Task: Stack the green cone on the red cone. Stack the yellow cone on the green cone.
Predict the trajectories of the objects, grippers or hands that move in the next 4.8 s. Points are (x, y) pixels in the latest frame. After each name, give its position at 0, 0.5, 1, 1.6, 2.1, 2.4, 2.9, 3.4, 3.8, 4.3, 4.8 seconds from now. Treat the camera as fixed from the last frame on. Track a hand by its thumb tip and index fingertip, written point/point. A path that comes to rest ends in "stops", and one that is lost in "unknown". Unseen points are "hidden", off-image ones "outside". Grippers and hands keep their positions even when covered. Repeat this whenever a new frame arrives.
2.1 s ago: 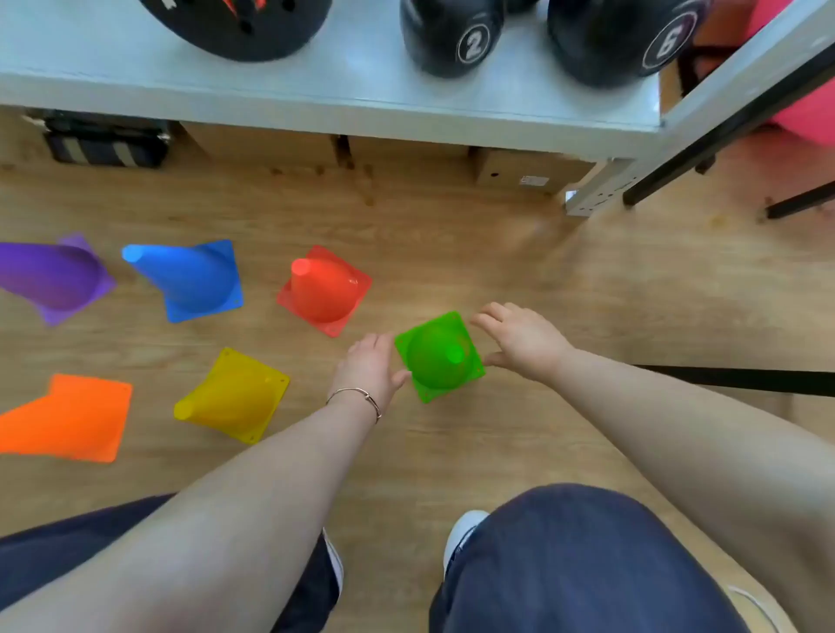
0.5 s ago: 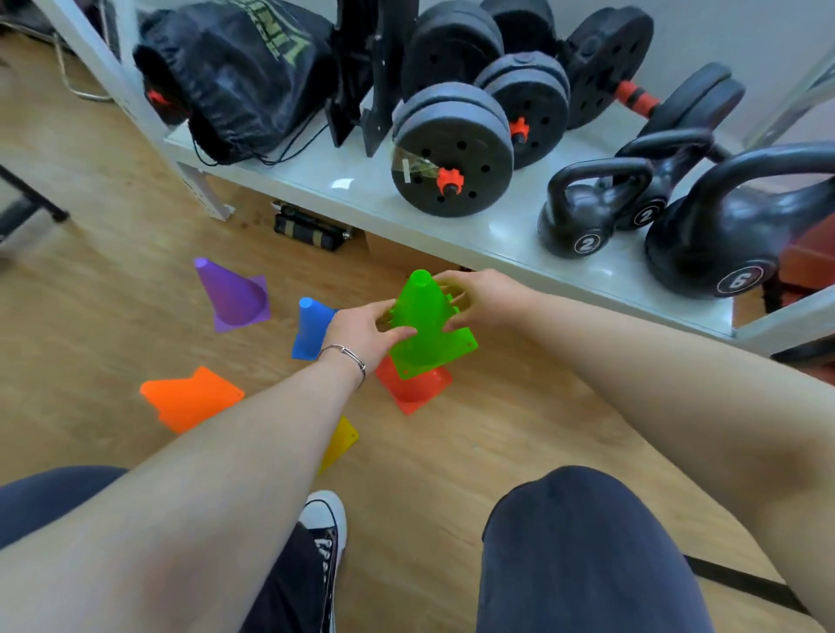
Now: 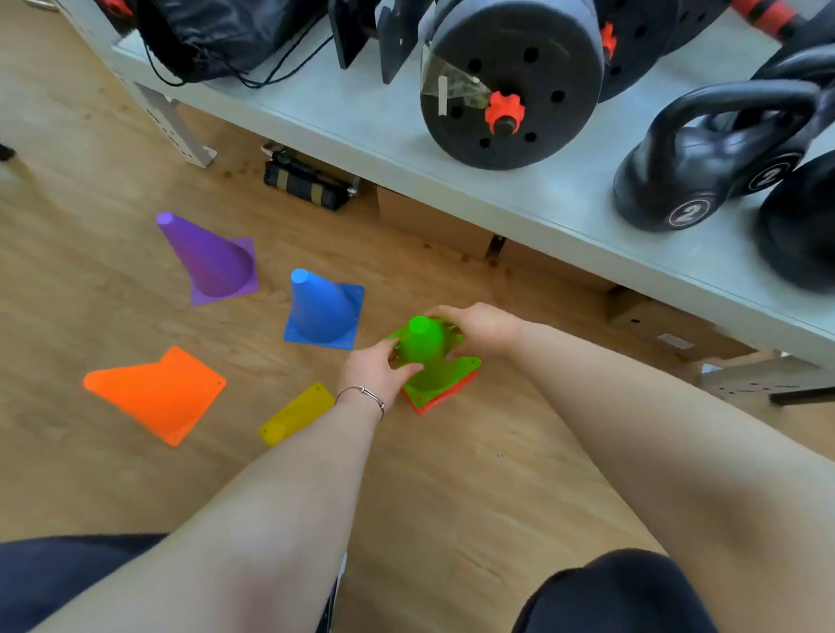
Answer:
green cone: (428, 355) (428, 364) (489, 382) (533, 385) (515, 393) stops
yellow cone: (296, 414) (296, 414) (296, 414) (296, 414) (296, 414) (296, 414) (296, 414) (301, 438) (317, 430) (397, 341) (554, 331)
left hand: (425, 364)/(405, 343) (422, 377)/(401, 356) (480, 392)/(468, 356) (515, 390)/(509, 354) (496, 361)/(489, 307) (459, 326)/(438, 265) (230, 391)/(172, 344) (285, 464)/(252, 424) (315, 450)/(286, 415) (391, 362)/(363, 314) (531, 344)/(522, 290)
right hand: (448, 361)/(429, 314) (449, 373)/(432, 330) (501, 398)/(510, 353) (538, 403)/(554, 361) (580, 357)/(572, 329) (527, 327)/(536, 270) (368, 338)/(368, 278) (333, 444)/(306, 393) (340, 435)/(325, 386) (415, 364)/(412, 300) (557, 355)/(571, 292)

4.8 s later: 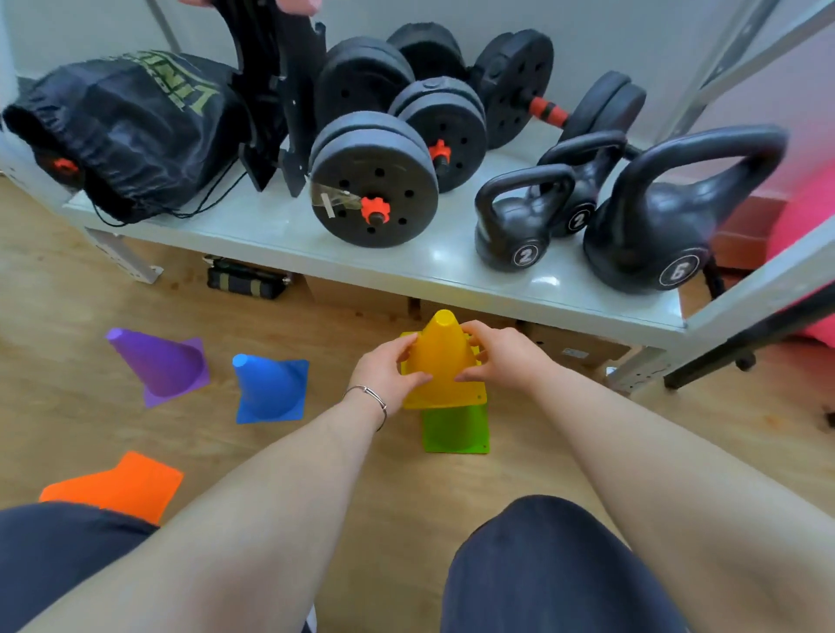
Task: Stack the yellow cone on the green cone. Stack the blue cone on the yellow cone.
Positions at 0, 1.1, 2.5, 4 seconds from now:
yellow cone: (444, 362) (459, 414) (445, 423) (445, 423)
blue cone: (267, 386) (267, 386) (267, 386) (300, 373)
left hand: (431, 376)/(419, 335) (450, 430)/(439, 398) (275, 376)/(245, 332) (281, 392)/(269, 360)
right hand: (454, 380)/(457, 329) (465, 436)/(477, 397) (352, 348)/(359, 305) (314, 392)/(322, 349)

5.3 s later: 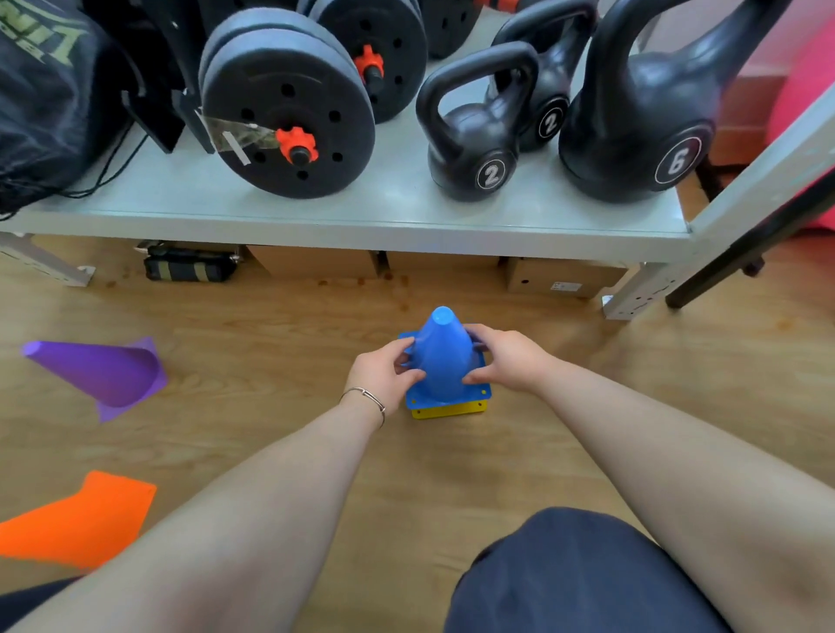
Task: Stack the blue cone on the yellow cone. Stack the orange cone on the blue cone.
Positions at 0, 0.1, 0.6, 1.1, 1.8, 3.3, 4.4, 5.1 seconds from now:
blue cone: (444, 358) (445, 361) (442, 374) (445, 374) (420, 364) stops
orange cone: (85, 522) (85, 522) (85, 522) (85, 522) (85, 522) (85, 522) (170, 472) (286, 347)
left hand: (421, 375)/(413, 341) (423, 377)/(414, 344) (422, 387)/(417, 360) (425, 379)/(414, 351) (298, 321)/(255, 283) outside (164, 500)/(144, 475) (269, 379)/(255, 337)
right hand: (464, 381)/(458, 329) (465, 383)/(460, 334) (462, 395)/(461, 346) (469, 386)/(464, 347) (384, 320)/(392, 260) (98, 474)/(80, 430) (192, 472)/(172, 435) (309, 363)/(298, 305)

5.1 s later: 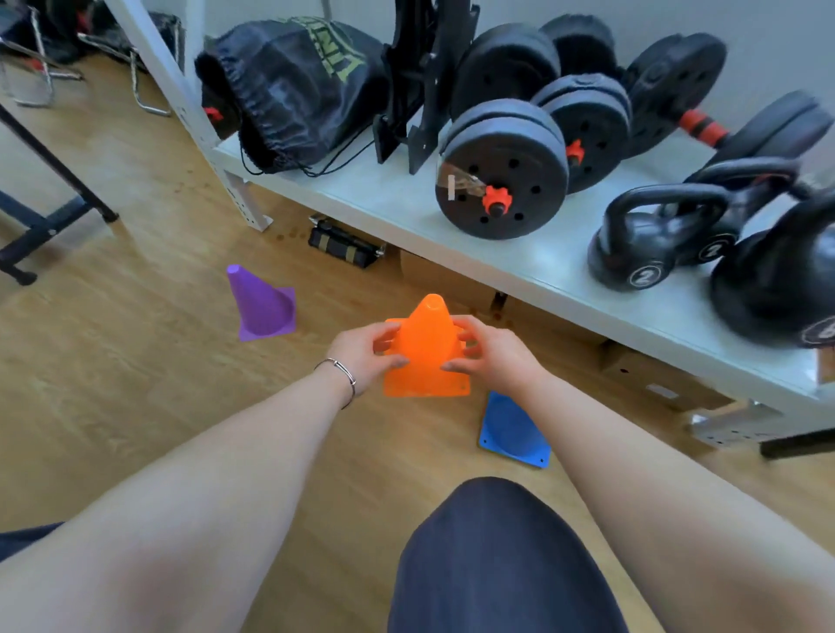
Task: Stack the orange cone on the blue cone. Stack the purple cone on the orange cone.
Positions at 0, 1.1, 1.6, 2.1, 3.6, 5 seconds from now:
orange cone: (428, 347) (530, 419) (528, 421) (523, 425) stops
left hand: (406, 365)/(404, 329) (509, 430)/(510, 398) (509, 432)/(506, 401) (504, 410)/(501, 389) (196, 245)/(183, 205) (252, 316)/(250, 294)
right hand: (442, 367)/(447, 319) (534, 439)/(546, 402) (531, 443)/(547, 404) (557, 423)/(561, 393) (291, 247)/(295, 202) (269, 317)/(286, 287)

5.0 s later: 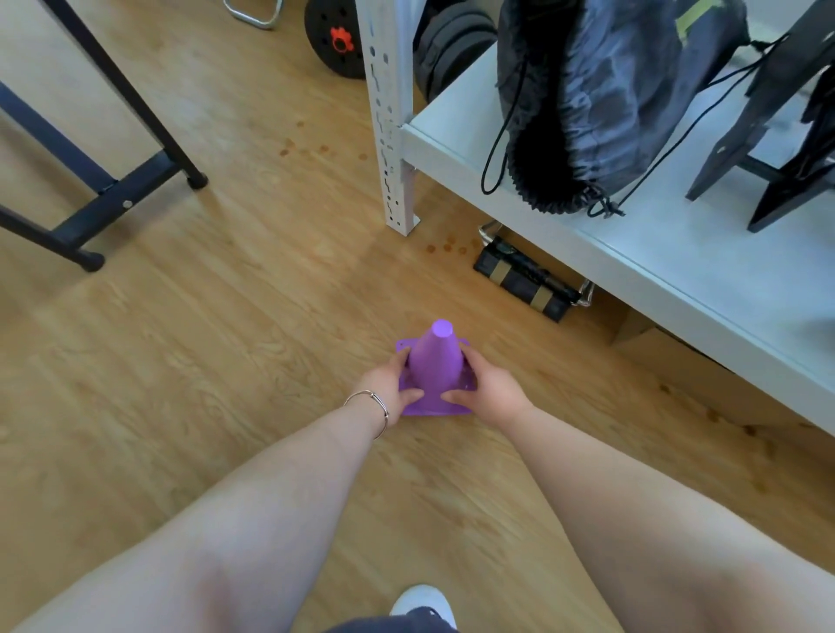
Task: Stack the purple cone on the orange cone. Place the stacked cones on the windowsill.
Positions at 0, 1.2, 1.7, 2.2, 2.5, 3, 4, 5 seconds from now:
purple cone: (436, 369) outside outside outside outside outside outside hidden
left hand: (417, 391)/(408, 349) outside outside outside outside/(822, 610) outside/(795, 593) outside unknown
right hand: (444, 399)/(459, 347) outside outside outside outside outside outside unknown

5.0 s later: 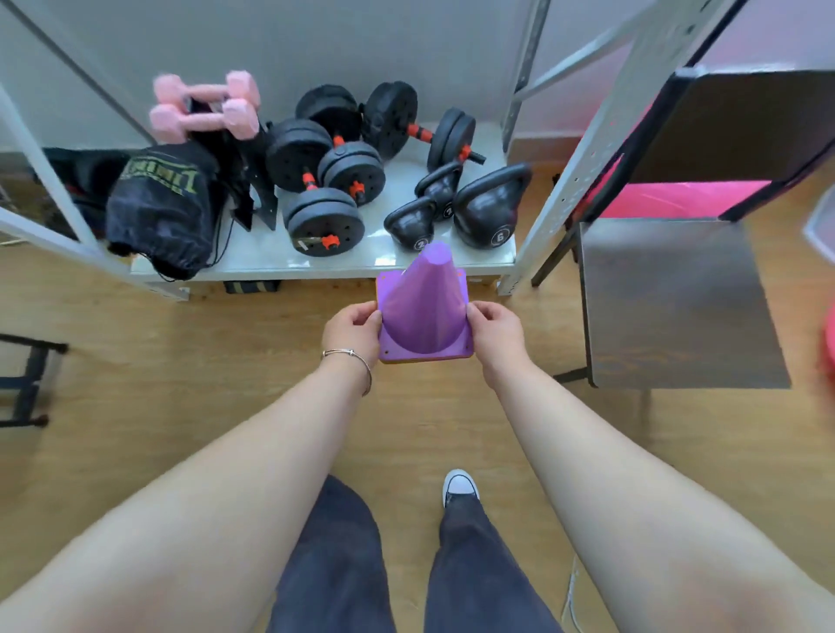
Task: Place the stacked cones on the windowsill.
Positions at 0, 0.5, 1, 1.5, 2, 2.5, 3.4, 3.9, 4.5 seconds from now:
purple cone: (427, 305) (379, 172) outside outside outside outside outside outside outside
left hand: (379, 316)/(383, 305) (296, 223)/(317, 198) outside outside outside outside outside outside outside
right hand: (468, 308)/(459, 311) (473, 196)/(453, 198) outside outside outside outside outside outside outside

